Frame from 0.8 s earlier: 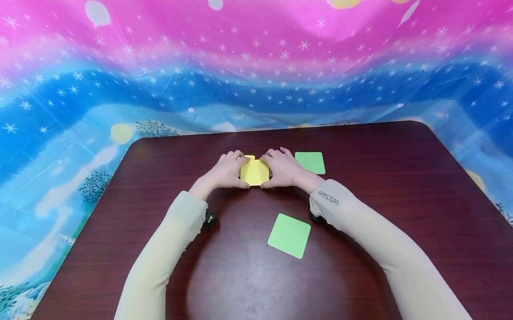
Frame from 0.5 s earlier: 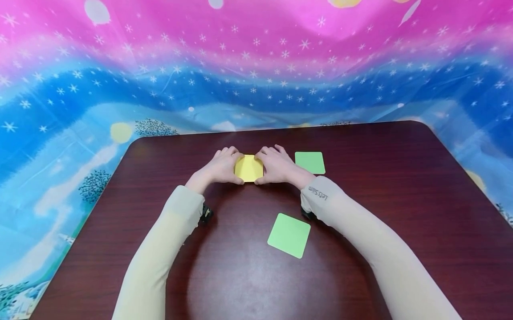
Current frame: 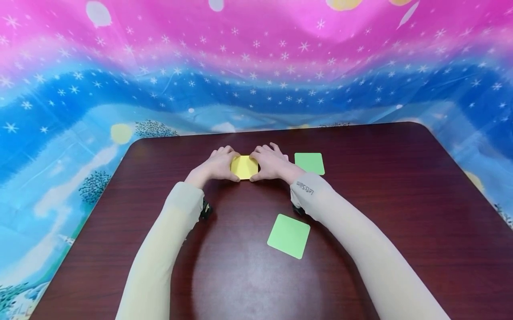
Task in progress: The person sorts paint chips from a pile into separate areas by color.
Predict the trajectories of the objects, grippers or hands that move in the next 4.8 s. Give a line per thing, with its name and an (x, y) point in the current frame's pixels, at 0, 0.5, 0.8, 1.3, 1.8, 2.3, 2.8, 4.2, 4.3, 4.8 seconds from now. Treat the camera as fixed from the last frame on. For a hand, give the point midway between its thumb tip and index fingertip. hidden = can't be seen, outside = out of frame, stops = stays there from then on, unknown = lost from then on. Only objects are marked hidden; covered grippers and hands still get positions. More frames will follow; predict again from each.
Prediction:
left hand: (242, 168) (239, 166) (238, 170) (241, 169) (249, 178) (260, 189) (269, 202) (283, 231) stops
right hand: (252, 169) (249, 169) (249, 170) (251, 172) (260, 176) (271, 187) (284, 200) (301, 237) stops

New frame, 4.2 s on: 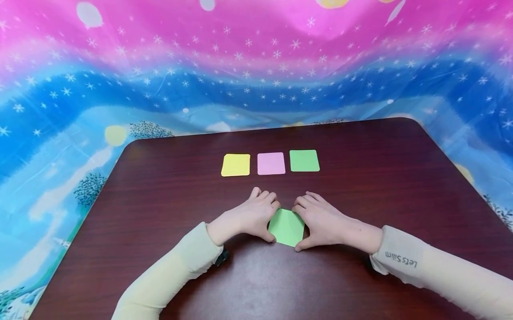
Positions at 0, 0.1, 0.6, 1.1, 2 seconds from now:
green paint chip: (286, 228) (286, 228) (286, 226) (292, 207) (300, 173)
left hand: (279, 227) (278, 226) (279, 226) (283, 208) (293, 176)
right hand: (297, 233) (298, 233) (298, 231) (304, 209) (309, 175)

